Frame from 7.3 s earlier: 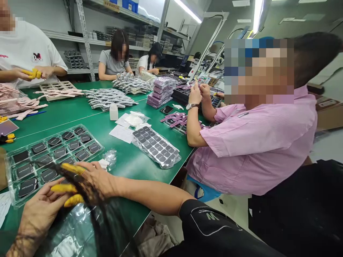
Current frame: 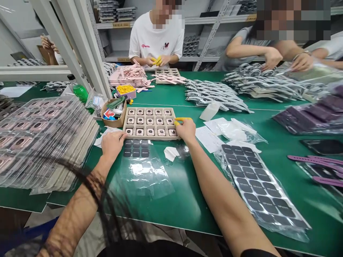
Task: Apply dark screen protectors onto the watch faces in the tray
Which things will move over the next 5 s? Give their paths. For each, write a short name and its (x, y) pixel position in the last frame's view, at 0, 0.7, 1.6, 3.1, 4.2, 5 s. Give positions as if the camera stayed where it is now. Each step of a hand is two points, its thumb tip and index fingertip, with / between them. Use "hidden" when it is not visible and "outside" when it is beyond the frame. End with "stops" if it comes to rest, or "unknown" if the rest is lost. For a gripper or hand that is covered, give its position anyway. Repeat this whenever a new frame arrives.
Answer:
pink smartwatch body: (172, 132) hidden (153, 156) (152, 152) (144, 145) (154, 156)
small white wiping cloth: (171, 153) (171, 153) hidden (162, 146) stops
small sheet of dark screen protectors: (136, 148) (136, 148) (136, 148) (136, 148) (139, 161) hidden
left hand: (126, 135)/(125, 134) (172, 134)/(174, 135) (159, 167)/(155, 152) (157, 162)/(152, 152) (150, 152)/(144, 145) (153, 163)/(156, 151)

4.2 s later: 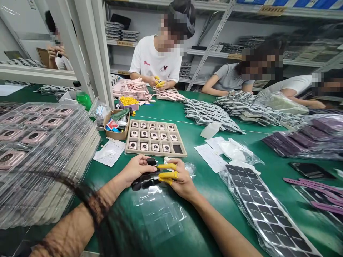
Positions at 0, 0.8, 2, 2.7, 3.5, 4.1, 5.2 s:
pink smartwatch body: (152, 163) (161, 175) (160, 172) (178, 146) (179, 149) stops
pink smartwatch body: (166, 148) (166, 148) (166, 148) (166, 148) (155, 167) (159, 171) (155, 167)
small white wiping cloth: (167, 161) (167, 161) (167, 161) (167, 161) (167, 161) (167, 161) (156, 165)
dark screen protector: hidden (164, 175) (160, 172) (179, 146) (179, 149) stops
left hand: (160, 171)/(152, 162) (161, 184)/(164, 169) (163, 182)/(162, 167) (167, 174)/(171, 173) (161, 177)/(155, 165) (164, 180)/(161, 166) (162, 179)/(157, 166)
right hand: (162, 178)/(163, 179) (162, 175)/(166, 172) unknown

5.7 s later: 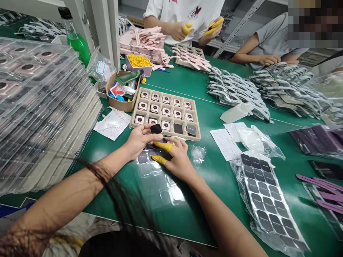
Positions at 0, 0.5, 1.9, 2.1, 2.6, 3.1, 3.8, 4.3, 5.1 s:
pink smartwatch body: (156, 128) (157, 135) (165, 149) (165, 149) (179, 129) (178, 127) stops
pink smartwatch body: (166, 126) (166, 126) (166, 126) (166, 126) (166, 126) (165, 133) (164, 146) (160, 145) (148, 124)
small white wiping cloth: (177, 140) (174, 140) (174, 140) (174, 140) (174, 140) (174, 140) (174, 140) (167, 142) (177, 141)
small sheet of dark screen protectors: (148, 157) (152, 154) hidden hidden (146, 150) stops
dark screen protector: hidden hidden (166, 149) (165, 149) (179, 129) (178, 127) stops
left hand: (163, 138)/(155, 127) (165, 143)/(159, 135) (165, 159)/(167, 144) (165, 158)/(167, 144) (170, 162)/(171, 149) (164, 123)/(166, 121) (168, 158)/(165, 143) (164, 157)/(162, 142) (158, 133)/(145, 123)
right hand: (154, 156)/(152, 146) (158, 157)/(157, 162) (168, 146)/(172, 146) (169, 146)/(171, 146) (178, 127)/(177, 125) (171, 144)/(169, 140) (174, 155)/(172, 155) (174, 144)/(172, 143) (158, 155)/(153, 145)

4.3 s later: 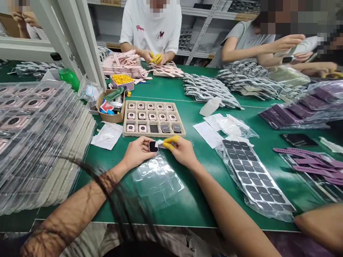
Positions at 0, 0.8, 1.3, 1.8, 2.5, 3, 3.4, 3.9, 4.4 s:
pink smartwatch body: (153, 146) (139, 130) (136, 129) (143, 135) (155, 149) stops
small white wiping cloth: (160, 143) (169, 140) stops
dark screen protector: hidden hidden hidden hidden (164, 147) (158, 150) stops
left hand: (158, 156)/(154, 144) (148, 135)/(136, 129) (145, 133)/(132, 128) (151, 141)/(140, 133) (158, 158)/(156, 144) (158, 159)/(158, 147) (157, 160)/(158, 147) (158, 159)/(158, 147) (161, 158)/(158, 147)
right hand: (165, 143)/(164, 143) (152, 155)/(146, 147) (141, 155)/(138, 153) unknown

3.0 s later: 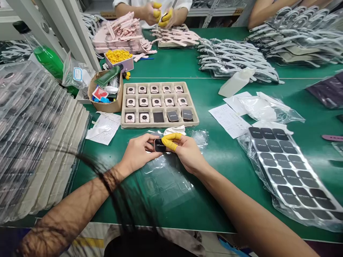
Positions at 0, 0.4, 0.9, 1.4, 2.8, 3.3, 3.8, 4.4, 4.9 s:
pink smartwatch body: (159, 145) (160, 146) (160, 146) (159, 144) (158, 118) stops
pink smartwatch body: (144, 118) (144, 118) (144, 118) (144, 118) (158, 147) (154, 139) (155, 141) (153, 141) (142, 129)
small white wiping cloth: (175, 131) (175, 131) (175, 131) (175, 131) (175, 131) (170, 134) (168, 134) (172, 131) (177, 132)
dark screen protector: (161, 145) (160, 146) (161, 146) (159, 144) (158, 118) stops
left hand: (161, 155)/(161, 140) (160, 156)/(161, 140) (161, 155)/(161, 141) (164, 155)/(160, 141) (164, 156)/(160, 142) (161, 151)/(154, 134) (159, 152)/(155, 137) (160, 150)/(153, 137) (152, 137)/(139, 126)
right hand: (159, 145)/(163, 141) (158, 145)/(163, 141) (158, 143)/(163, 141) (157, 142)/(159, 138) (157, 143)/(159, 143) (177, 134)/(177, 134) (166, 135)/(162, 134) (166, 134)/(164, 132) (175, 138)/(163, 130)

